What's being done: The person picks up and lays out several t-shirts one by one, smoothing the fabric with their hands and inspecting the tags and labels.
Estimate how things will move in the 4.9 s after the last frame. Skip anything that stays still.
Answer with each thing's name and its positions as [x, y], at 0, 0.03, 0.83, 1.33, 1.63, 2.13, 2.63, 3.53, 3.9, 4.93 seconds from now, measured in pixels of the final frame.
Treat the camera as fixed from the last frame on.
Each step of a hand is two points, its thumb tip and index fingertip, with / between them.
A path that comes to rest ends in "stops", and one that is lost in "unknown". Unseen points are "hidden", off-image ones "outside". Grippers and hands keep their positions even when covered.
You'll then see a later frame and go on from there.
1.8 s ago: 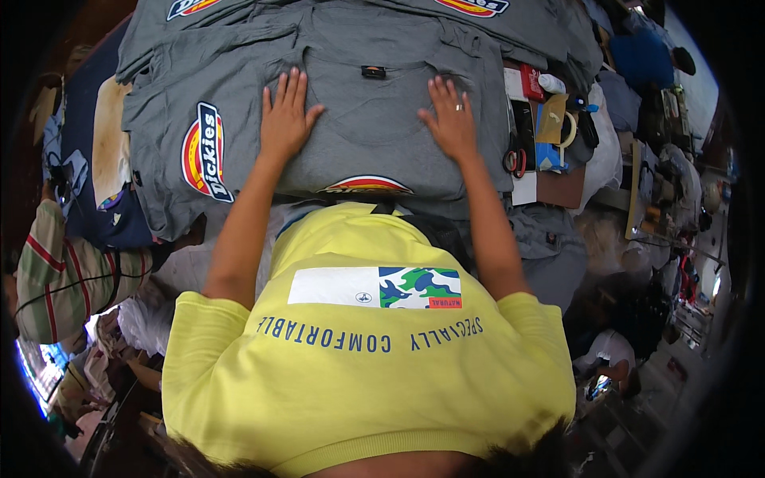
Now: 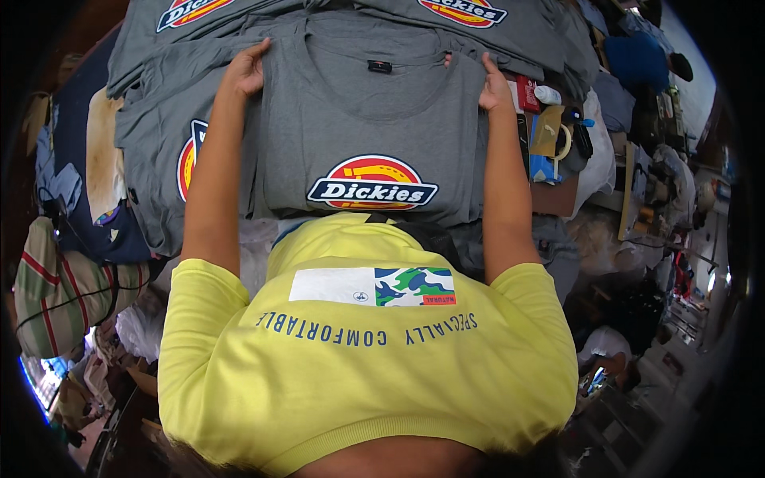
left hand: [264, 38]/[277, 38] [267, 38]/[280, 39] [266, 62]/[267, 68] [269, 213]/[256, 207] [263, 207]/[245, 210] [229, 217]/[225, 223] [241, 211]/[233, 204] [304, 55]/[300, 44] [307, 41]/[303, 32] [253, 66]/[264, 49]
right hand: [495, 55]/[462, 57] [490, 53]/[457, 57] [501, 84]/[480, 88] [483, 228]/[479, 214] [467, 229]/[471, 216] [491, 222]/[495, 223] [495, 216]/[499, 209] [447, 76]/[457, 59] [451, 59]/[457, 54] [509, 89]/[515, 82]

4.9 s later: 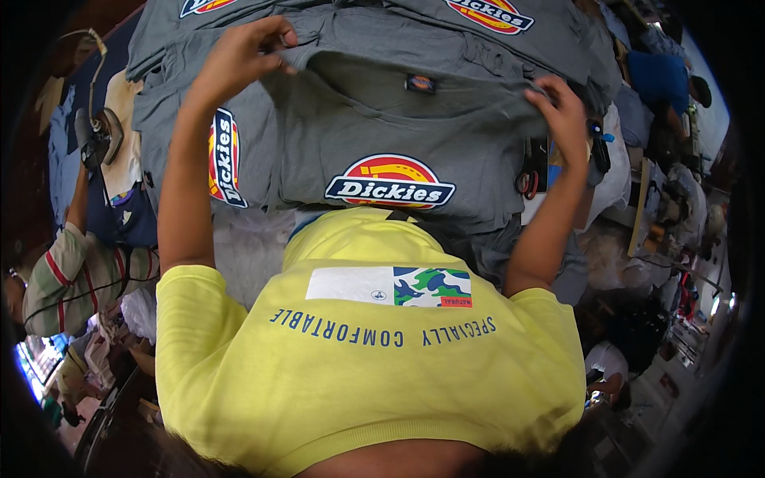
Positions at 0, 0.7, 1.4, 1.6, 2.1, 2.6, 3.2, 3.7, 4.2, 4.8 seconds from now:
gray Dickies t-shirt: [397, 143] [396, 131] [395, 137] [393, 138] [394, 138] [411, 134] [410, 136] [408, 135] [392, 135] [393, 135]
left hand: [274, 58]/[286, 41] [312, 16]/[305, 16] [346, 103]/[347, 90] [357, 150]/[351, 113] [337, 66]/[328, 36] [455, 51]/[449, 29] [490, 69]/[481, 57] [481, 61]/[480, 42] [321, 53]/[315, 40] [326, 35]/[312, 33]
right hand: [530, 93]/[536, 87] [497, 58]/[500, 51] [445, 118]/[454, 90] [422, 161]/[434, 127] [460, 85]/[475, 60] [496, 220]/[497, 215] [503, 234]/[504, 232] [508, 193]/[517, 181] [475, 73]/[487, 52] [474, 60]/[480, 58]

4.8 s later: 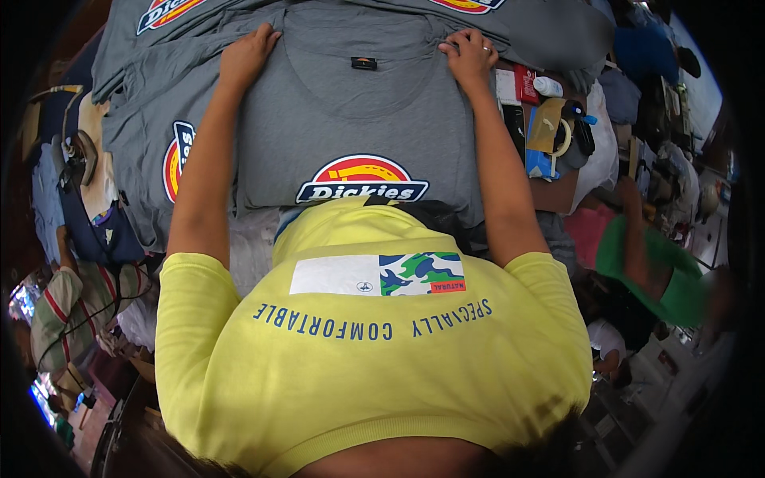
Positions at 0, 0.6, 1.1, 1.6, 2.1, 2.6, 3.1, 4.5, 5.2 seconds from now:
gray Dickies t-shirt: [362, 129] [363, 120] [362, 127] [362, 128] [362, 125] [364, 122] [370, 146] [550, 6] [352, 114]
left hand: [280, 36]/[266, 35] [266, 23]/[254, 21] [240, 61]/[228, 67] [238, 54]/[255, 66] [215, 33]/[251, 44] [263, 55]/[304, 45] [375, 241]/[393, 191] [61, 173]/[57, 154] [250, 229]/[245, 218]
right hand: [441, 45]/[449, 42] [456, 33]/[462, 28] [475, 62]/[480, 66] [477, 47]/[451, 53] [486, 26]/[449, 33] [471, 53]/[438, 50] [387, 214]/[351, 183] [644, 157]/[646, 123] [453, 220]/[452, 218]

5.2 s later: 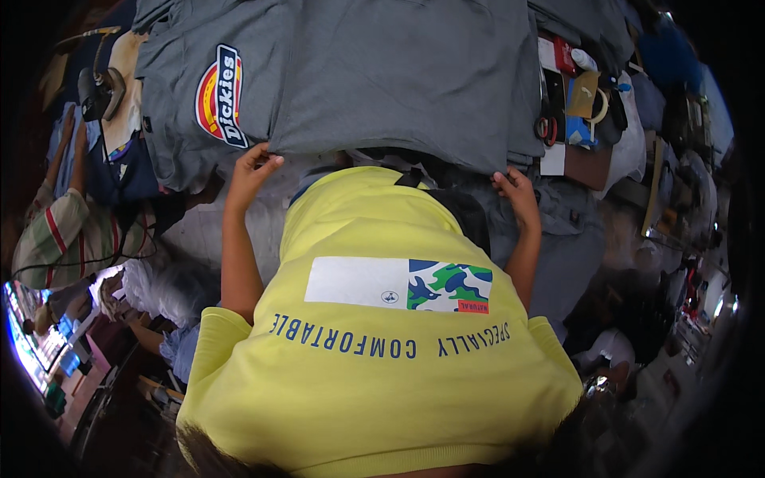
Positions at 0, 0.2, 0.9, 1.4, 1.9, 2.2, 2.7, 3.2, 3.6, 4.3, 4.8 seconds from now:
gray Dickies t-shirt: [400, 60] [404, 64] [410, 53] [411, 32] [405, 24] [398, 13] [391, 56] [378, 89] [377, 96] [383, 39] outside
left hand: [281, 160]/[277, 150] [278, 160]/[277, 151] [276, 167]/[277, 158] [258, 161]/[265, 143] outside outside [169, 98]/[172, 89] [159, 181]/[156, 145] [152, 187]/[153, 152] [225, 37]/[235, 42] unknown
right hand: [496, 175]/[494, 174] [498, 175]/[494, 174] [492, 180]/[488, 180] [519, 164]/[511, 152] [511, 41]/[527, 25] [543, 43]/[545, 31] [599, 133]/[601, 113] [611, 183]/[614, 170] [607, 202]/[607, 188] [535, 71]/[527, 68] [700, 125]/[701, 88]

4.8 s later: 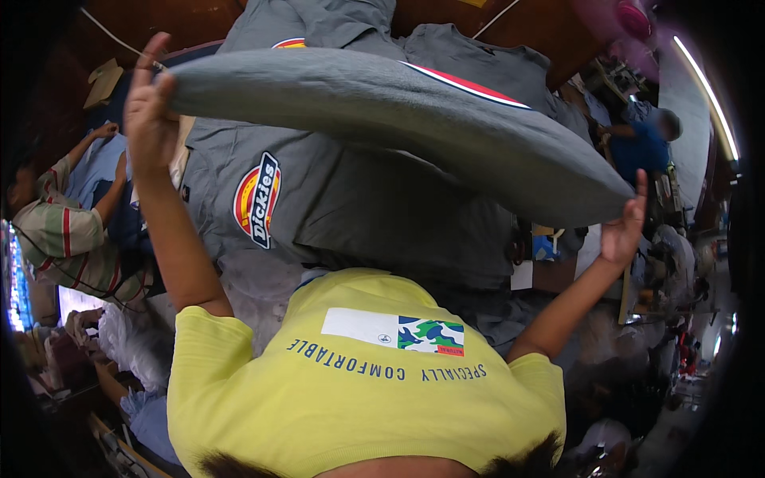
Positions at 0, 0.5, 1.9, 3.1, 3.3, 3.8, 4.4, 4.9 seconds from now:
gray Dickies t-shirt: [400, 114] [467, 66] [396, 207] stops
left hand: [158, 78]/[162, 45] outside [282, 218]/[284, 208] [339, 106]/[326, 102] [312, 99]/[297, 97] [297, 99]/[284, 101] [347, 110]/[335, 107] [346, 110]/[330, 106]
right hand: [626, 201]/[630, 168] [633, 115]/[636, 101] [489, 258]/[492, 244] [474, 143]/[481, 141] [494, 148]/[505, 145] [504, 153]/[514, 156] [462, 141]/[472, 140] [460, 138]/[472, 138]

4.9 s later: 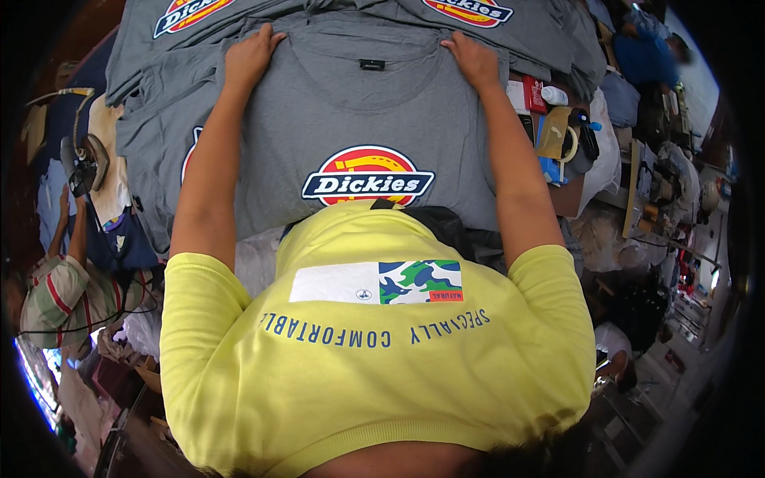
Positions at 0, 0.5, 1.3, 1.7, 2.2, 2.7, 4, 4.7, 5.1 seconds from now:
left hand: [285, 36]/[265, 37] [215, 143]/[211, 140] [220, 213]/[208, 203] [226, 214]/[210, 200] [229, 206]/[216, 193] [308, 86]/[289, 55] [458, 91]/[464, 66] [473, 58]/[460, 46] [478, 61]/[464, 48]
right hand: [444, 43]/[458, 41] [511, 124]/[515, 125] [499, 214]/[505, 206] [498, 208]/[504, 200] [506, 199]/[513, 184] [432, 87]/[444, 61] [497, 153]/[502, 158] [478, 217]/[481, 222] [485, 168]/[491, 145]

